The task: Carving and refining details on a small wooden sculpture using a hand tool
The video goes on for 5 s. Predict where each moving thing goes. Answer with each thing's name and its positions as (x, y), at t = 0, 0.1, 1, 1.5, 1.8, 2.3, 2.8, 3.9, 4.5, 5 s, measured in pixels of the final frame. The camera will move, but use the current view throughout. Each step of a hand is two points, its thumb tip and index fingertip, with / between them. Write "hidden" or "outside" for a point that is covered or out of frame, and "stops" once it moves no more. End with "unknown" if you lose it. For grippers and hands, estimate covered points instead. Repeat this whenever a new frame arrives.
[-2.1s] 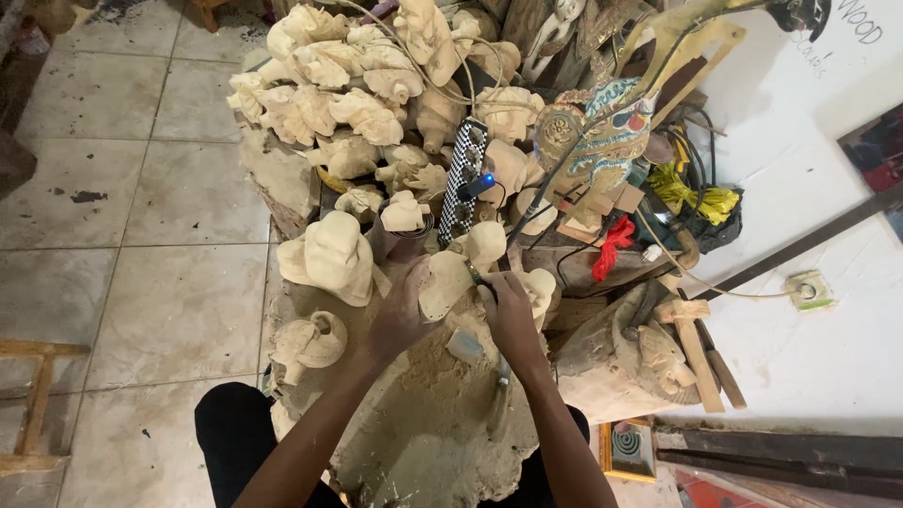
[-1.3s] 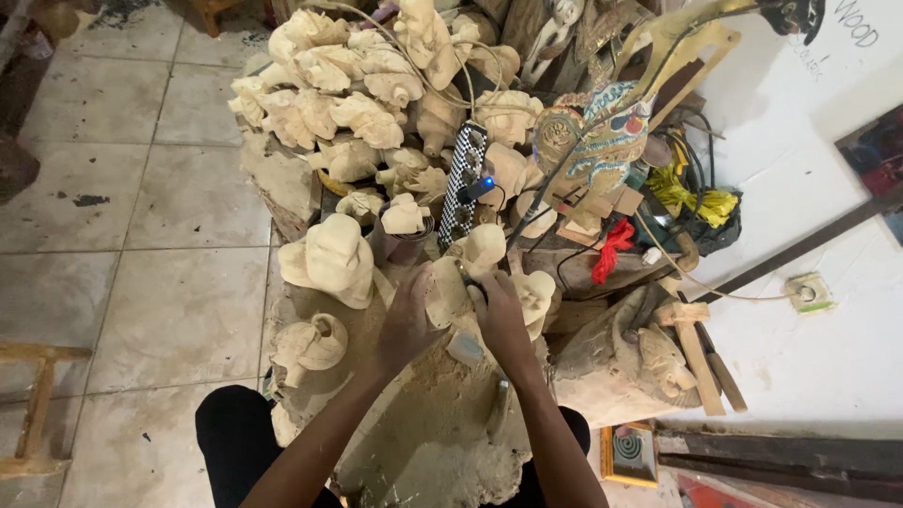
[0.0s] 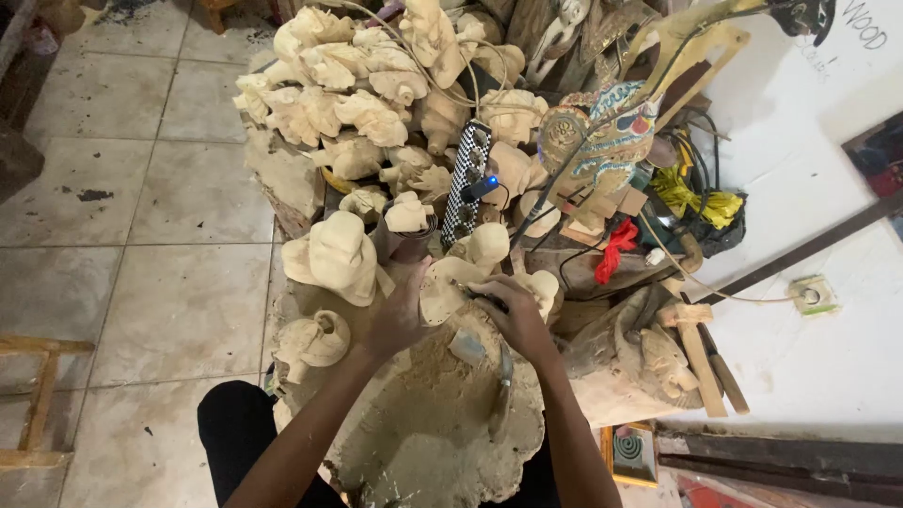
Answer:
dark rotary carving tool: (490, 299) (491, 295) (492, 296) (489, 308) (490, 313) (487, 316) (485, 323) (504, 295) (497, 291) (493, 297)
right hand: (472, 298)/(469, 284) (473, 291)/(470, 279) (469, 297)/(463, 287) (468, 310)/(460, 302) (470, 310)/(461, 301) (465, 315)/(458, 308) (463, 322)/(455, 313) (497, 286)/(495, 274) (489, 284)/(487, 277) (482, 293)/(479, 283)

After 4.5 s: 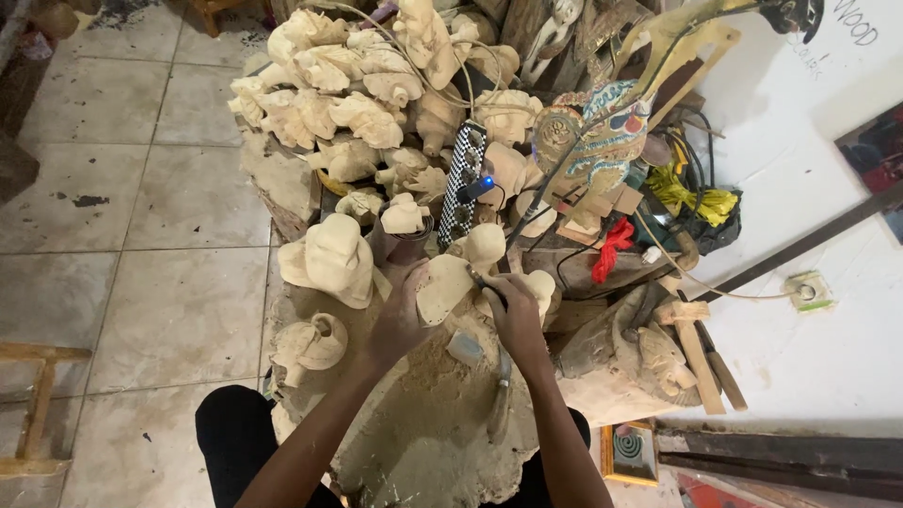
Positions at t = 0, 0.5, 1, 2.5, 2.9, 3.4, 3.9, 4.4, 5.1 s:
dark rotary carving tool: (494, 292) (490, 299) (482, 301) (475, 311) (474, 311) (476, 311) (476, 307) (481, 309) (472, 324)
left hand: (450, 308)/(425, 262) (450, 309)/(428, 265) (444, 317)/(425, 259) (449, 315)/(428, 242) (445, 316)/(433, 248) (442, 318)/(431, 258) stops
right hand: (486, 285)/(484, 278) (479, 295)/(476, 285) (472, 296)/(467, 287) (449, 310)/(441, 304) (449, 311)/(441, 303) (459, 305)/(452, 295) (469, 301)/(464, 287) (471, 304)/(466, 294) (453, 323)/(446, 311)

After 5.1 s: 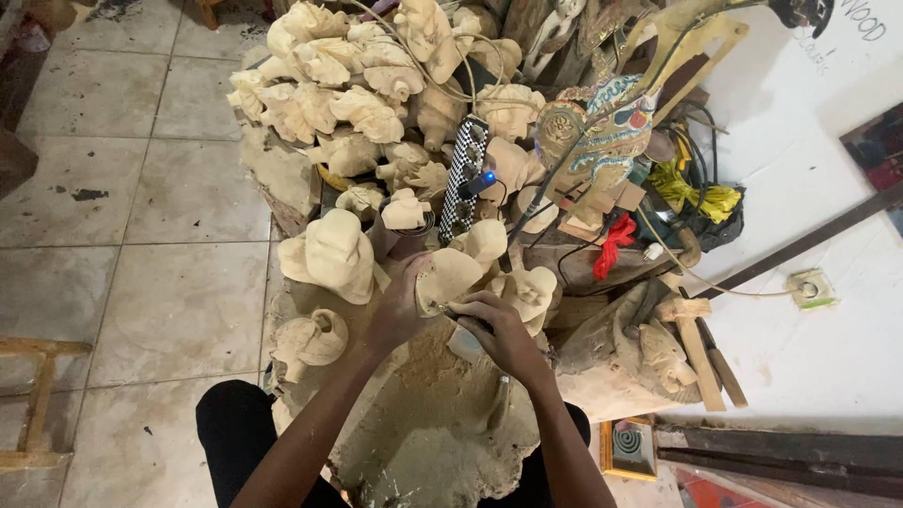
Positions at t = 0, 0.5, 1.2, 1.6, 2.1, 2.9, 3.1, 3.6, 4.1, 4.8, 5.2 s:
dark rotary carving tool: (473, 320) (473, 323) (492, 306) (503, 295) (495, 286) (471, 280) (468, 278) (466, 294) (469, 304) (473, 312) (478, 318)
right hand: (453, 319)/(447, 308) (456, 321)/(449, 312) (479, 304)/(475, 292) (494, 284)/(490, 271) (488, 279)/(484, 269) (462, 275)/(458, 267) (457, 269)/(452, 263) (445, 290)/(437, 285) (447, 303)/(439, 297) (453, 313)/(444, 308) (454, 315)/(446, 309)

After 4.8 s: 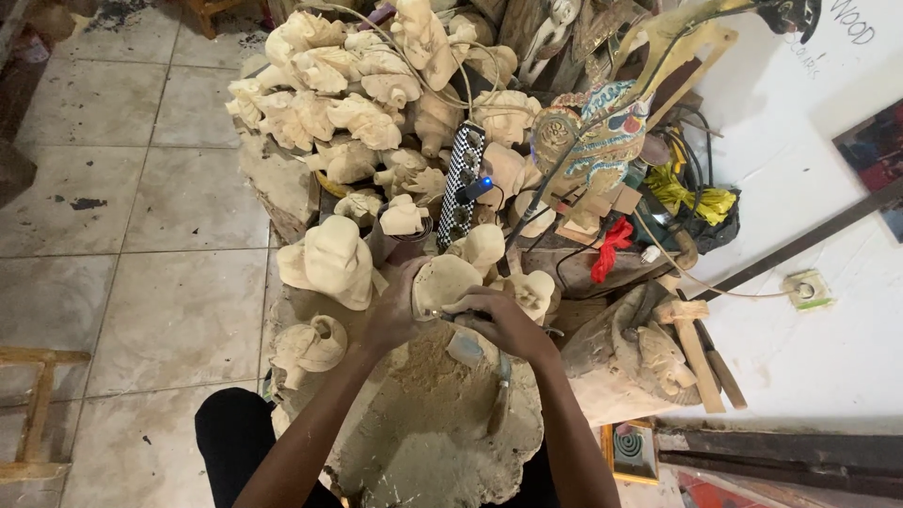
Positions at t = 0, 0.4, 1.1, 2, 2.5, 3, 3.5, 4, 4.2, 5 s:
dark rotary carving tool: (471, 316) (476, 323) (477, 324) (487, 301) (481, 303) (482, 297) (486, 288) (475, 289) (472, 290) (475, 331)
right hand: (451, 318)/(442, 313) (452, 319)/(444, 313) (454, 321)/(444, 313) (474, 294)/(468, 286) (468, 298)/(464, 289) (472, 295)/(465, 287) (477, 280)/(476, 275) (469, 283)/(465, 273) (470, 285)/(465, 277) (453, 329)/(446, 324)

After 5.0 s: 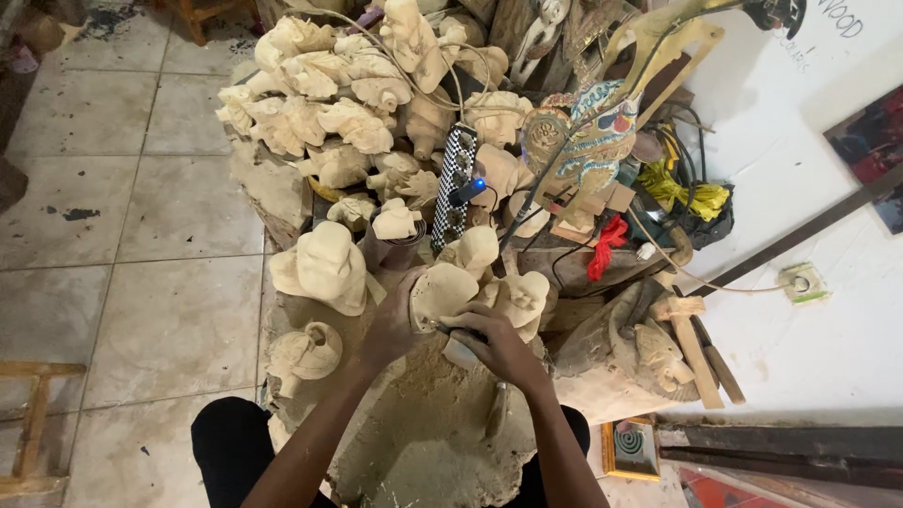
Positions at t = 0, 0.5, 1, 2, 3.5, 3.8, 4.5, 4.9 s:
dark rotary carving tool: (470, 334) (487, 304) (486, 302) (487, 295) (484, 285) (496, 293) (488, 303) (487, 305)
left hand: (443, 327)/(423, 271) (443, 322)/(419, 267) (442, 327)/(417, 269) (445, 316)/(420, 269) (431, 333)/(412, 269) (434, 321)/(432, 268) (447, 332)/(453, 282) (453, 332)/(455, 281)
right hand: (447, 333)/(440, 328) (476, 298)/(472, 287) (477, 295)/(473, 286) (480, 288)/(478, 283) (476, 278)/(473, 271) (485, 288)/(482, 277) (476, 297)/(469, 288) (477, 300)/(473, 294)

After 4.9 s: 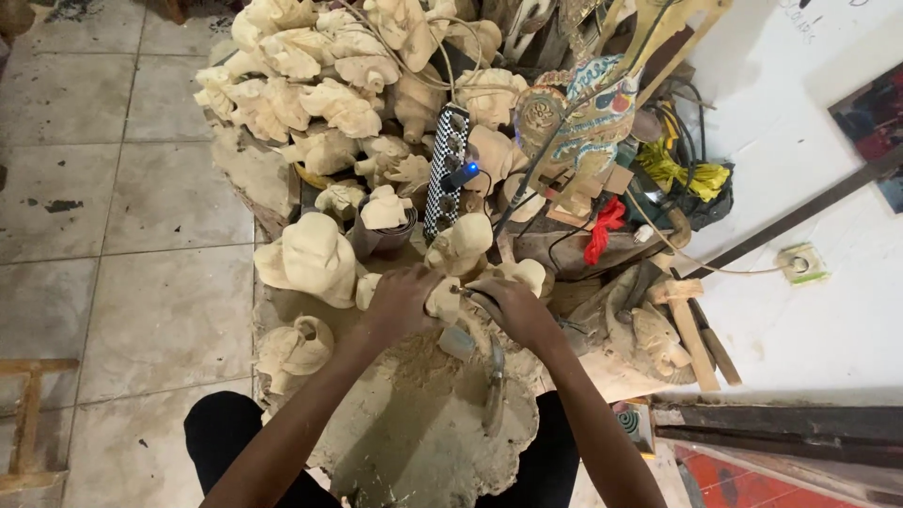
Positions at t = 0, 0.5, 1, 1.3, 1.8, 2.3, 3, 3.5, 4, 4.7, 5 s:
left hand: (447, 325)/(447, 272) (445, 321)/(451, 267) (445, 322)/(447, 268) (442, 328)/(442, 277) (439, 307)/(447, 272) (433, 329)/(441, 281) stops
right hand: (471, 292)/(466, 286) (471, 302)/(470, 299) (467, 306)/(467, 299) (464, 307)/(463, 305) (465, 310)/(465, 305) (463, 294)/(462, 292) (453, 309)/(454, 302) (456, 319)/(456, 308) (460, 321)/(471, 317) stops

